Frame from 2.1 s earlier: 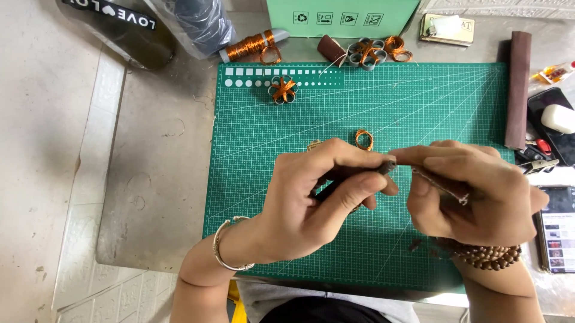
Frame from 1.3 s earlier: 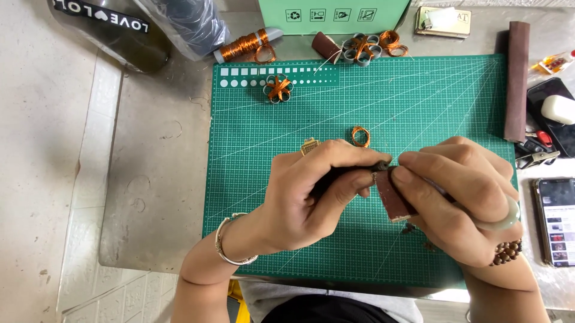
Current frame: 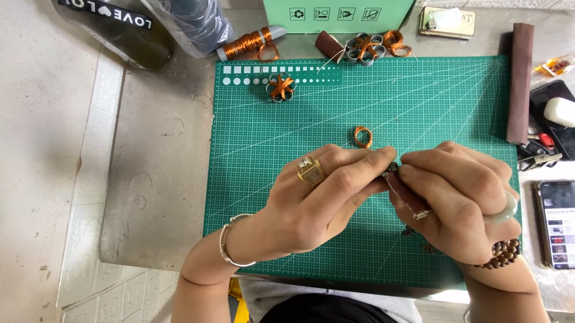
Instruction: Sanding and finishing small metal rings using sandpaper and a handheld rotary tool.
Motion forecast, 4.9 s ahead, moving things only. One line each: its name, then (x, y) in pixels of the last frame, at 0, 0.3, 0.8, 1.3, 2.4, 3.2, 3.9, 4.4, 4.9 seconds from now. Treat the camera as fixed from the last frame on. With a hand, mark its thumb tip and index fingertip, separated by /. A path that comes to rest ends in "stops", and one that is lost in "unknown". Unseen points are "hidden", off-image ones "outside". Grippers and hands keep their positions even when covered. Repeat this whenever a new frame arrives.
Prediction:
metal motor rotor with copper windings: (364, 178) (364, 177) (359, 185) (364, 182) (328, 179) (326, 131) (358, 177) (362, 185) (367, 183)
folded maroon sandpaper piece: (409, 194) (409, 193) (416, 204) (410, 199) (418, 160) (387, 128) (421, 167) (397, 189) (399, 193)
left hand: (388, 179)/(386, 153) (381, 184)/(386, 154) (375, 185)/(395, 169) (378, 185)/(388, 161) (356, 176)/(374, 135) (324, 102)/(344, 72) (382, 171)/(393, 126) (379, 182)/(400, 138) (377, 177)/(403, 143)
right hand: (391, 172)/(414, 169) (391, 177)/(413, 168) (390, 189)/(417, 179) (389, 184)/(413, 173) (395, 175)/(393, 161) (368, 133)/(367, 132) (398, 156)/(409, 153) (399, 178)/(410, 169) (406, 175)/(408, 173)

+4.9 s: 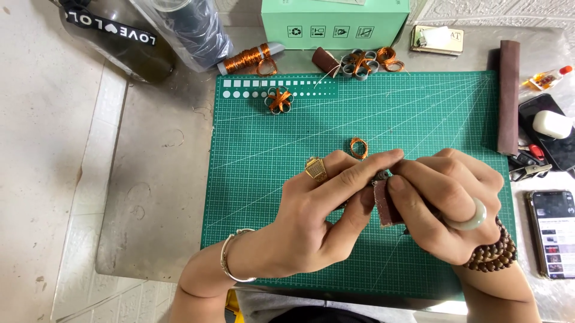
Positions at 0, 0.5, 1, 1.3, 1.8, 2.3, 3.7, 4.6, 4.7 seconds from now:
metal motor rotor with copper windings: (358, 193) (358, 190) (363, 194) (365, 200) (367, 206) (361, 197) (342, 191) (309, 138) (315, 137)
folded maroon sandpaper piece: (389, 202) (390, 203) (396, 214) (396, 217) (399, 223) (391, 208) (411, 188) (353, 181) (359, 180)
left hand: (367, 187)/(390, 155) (361, 183)/(386, 156) (377, 189)/(384, 159) (378, 202)/(381, 186) (375, 201)/(389, 170) (378, 181)/(376, 166) (363, 190)/(369, 178) (333, 140)/(330, 82) (349, 146)/(335, 85)
right hand: (395, 185)/(397, 183) (393, 182)/(398, 182) (387, 185)/(402, 188) (392, 189)/(404, 192) (391, 199)/(404, 198) (389, 191)/(401, 185) (387, 175)/(399, 166) (338, 199)/(336, 194) (344, 196)/(339, 188)

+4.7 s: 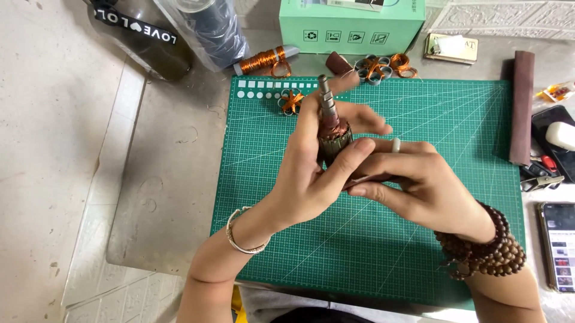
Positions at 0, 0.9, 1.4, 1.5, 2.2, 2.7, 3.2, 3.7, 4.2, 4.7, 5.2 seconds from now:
metal motor rotor with copper windings: (333, 135) (373, 173) (380, 174) (378, 173) (377, 175) (377, 167) (374, 170) (373, 165) (367, 155) (365, 155) (362, 151)
folded maroon sandpaper piece: (373, 179) (442, 192) (419, 188) (417, 189) (422, 193) (411, 193) (432, 187) (421, 176) (421, 164) (408, 162) (402, 158)
left hand: (367, 144)/(355, 86) (396, 188)/(407, 153) (396, 186)/(414, 152) (396, 185)/(411, 149) (399, 189)/(411, 146) (389, 173)/(409, 146) (390, 163)/(394, 138) (375, 140)/(393, 137) (373, 140)/(383, 127) (364, 136)/(380, 124) (368, 132)/(378, 124)
right hand: (357, 194)/(352, 187) (432, 193)/(421, 186) (409, 180)/(427, 167) (408, 176)/(426, 166) (418, 188)/(424, 174) (409, 180)/(413, 172) (416, 181)/(425, 171) (407, 170)/(422, 165) (409, 160)/(427, 154) (398, 152)/(411, 151) (390, 147)/(406, 150)

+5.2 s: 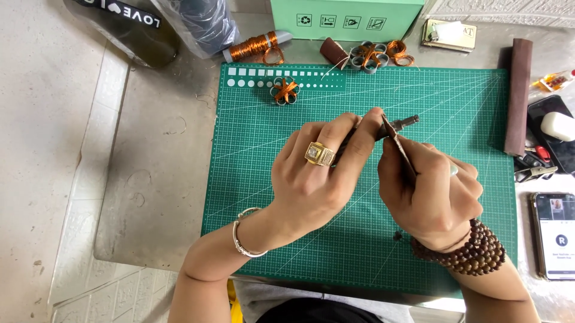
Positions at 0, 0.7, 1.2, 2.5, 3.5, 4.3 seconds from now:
metal motor rotor with copper windings: (359, 144) (349, 156) (368, 170) (361, 186) (361, 154) (352, 155)
folded maroon sandpaper piece: (401, 150) (423, 173) (406, 198) (402, 232) (377, 192) (377, 181)
left hand: (366, 123)/(376, 114) (382, 162)/(368, 120) (387, 181)/(371, 155) (382, 206)/(370, 171) (362, 157)/(376, 143) (362, 157)/(360, 142)
right hand: (388, 138)/(404, 141) (410, 158)/(406, 159) (400, 175)/(423, 174) (412, 207)/(424, 201) (397, 181)/(401, 164) (403, 180)/(402, 160)

